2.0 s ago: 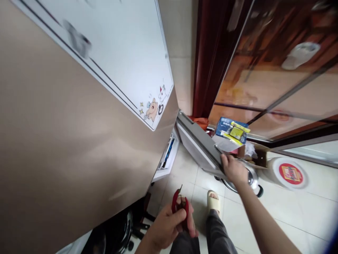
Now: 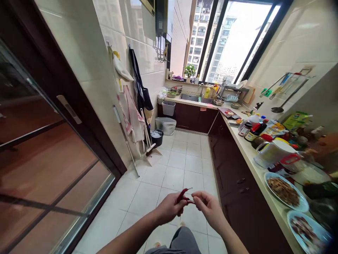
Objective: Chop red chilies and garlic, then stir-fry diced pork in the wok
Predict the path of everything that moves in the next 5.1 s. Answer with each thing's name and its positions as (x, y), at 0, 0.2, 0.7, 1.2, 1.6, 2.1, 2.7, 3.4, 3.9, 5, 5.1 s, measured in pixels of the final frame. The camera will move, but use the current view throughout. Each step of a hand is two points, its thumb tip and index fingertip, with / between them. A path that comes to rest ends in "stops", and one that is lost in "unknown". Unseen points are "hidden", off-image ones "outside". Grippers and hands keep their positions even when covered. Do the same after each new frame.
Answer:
red chilies: (183, 197) (185, 163) (181, 121) (167, 106) (161, 100) (159, 100) (159, 101) (159, 99) (158, 100) (166, 98) (166, 98)
left hand: (189, 200)/(187, 203) (189, 165)/(187, 169) (182, 118)/(183, 123) (167, 105)/(168, 109) (161, 98)/(163, 102) (160, 98)/(161, 101) (160, 98)/(161, 101) (160, 97)/(162, 99) (159, 98)/(161, 100) (167, 98)/(167, 99) (168, 98)/(168, 99)
right hand: (194, 196)/(192, 198) (189, 165)/(191, 169) (185, 119)/(185, 123) (166, 104)/(167, 107) (162, 98)/(163, 101) (160, 98)/(160, 101) (160, 101)/(161, 101) (158, 97)/(159, 100) (158, 99)/(160, 100) (166, 98)/(164, 97) (166, 98)/(164, 97)

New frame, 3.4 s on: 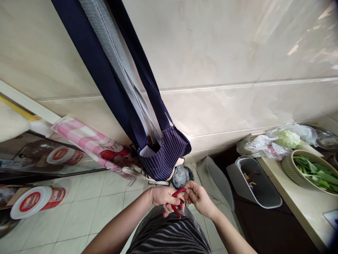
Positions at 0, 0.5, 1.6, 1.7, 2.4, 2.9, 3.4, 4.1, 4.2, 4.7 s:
red chilies: (177, 200) (175, 196) (248, 175) (249, 175) (272, 173) (253, 173) (226, 166) (235, 165) (244, 164) (263, 162)
left hand: (182, 203)/(182, 214) (182, 199)/(181, 207) (256, 180)/(251, 181) (257, 182)/(252, 182) (283, 176)/(271, 173) (256, 170)/(257, 174) (233, 164)/(228, 168) (244, 164)/(238, 168) (255, 164)/(249, 166) (272, 165)/(266, 164)
right hand: (185, 188)/(185, 192) (185, 190)/(185, 195) (248, 173)/(247, 163) (248, 178)/(249, 165) (273, 173)/(263, 172) (260, 174)/(252, 171) (241, 167)/(242, 169) unknown

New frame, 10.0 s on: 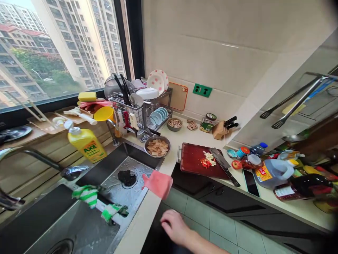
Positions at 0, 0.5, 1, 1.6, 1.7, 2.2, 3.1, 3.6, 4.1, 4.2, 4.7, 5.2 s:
red chilies: hidden hidden hidden (188, 144) (188, 145) (187, 147) (205, 150) (205, 147) (205, 147) stops
black-handled cleaver: (224, 165) (229, 160) (235, 154) (231, 155) (232, 154) (229, 154) (227, 149) (225, 146) (224, 145) (224, 144) (220, 139) (213, 138)
right hand: (165, 229)/(160, 228) (231, 179)/(230, 175) (238, 176)/(236, 172) (239, 181)/(235, 177) (241, 179)/(236, 176) (237, 177)/(232, 175) (229, 167)/(226, 170) (225, 162)/(223, 165) (225, 162)/(223, 164) (225, 162)/(223, 164) (221, 155)/(217, 156) (215, 154)/(213, 154)

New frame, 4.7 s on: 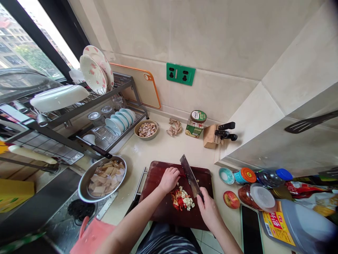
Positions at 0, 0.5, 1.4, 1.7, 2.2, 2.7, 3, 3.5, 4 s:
black-handled cleaver: (191, 179) (186, 171) (187, 169) (183, 166) (187, 167) (185, 167) (187, 166) (181, 163) (182, 165)
right hand: (199, 195)/(196, 191) (193, 185)/(192, 184) (193, 186)/(192, 184) (189, 183)/(188, 180) (193, 184)/(192, 182) (190, 181)/(190, 178) (191, 181)/(191, 179) (186, 177)/(186, 175) (188, 180)/(187, 178)

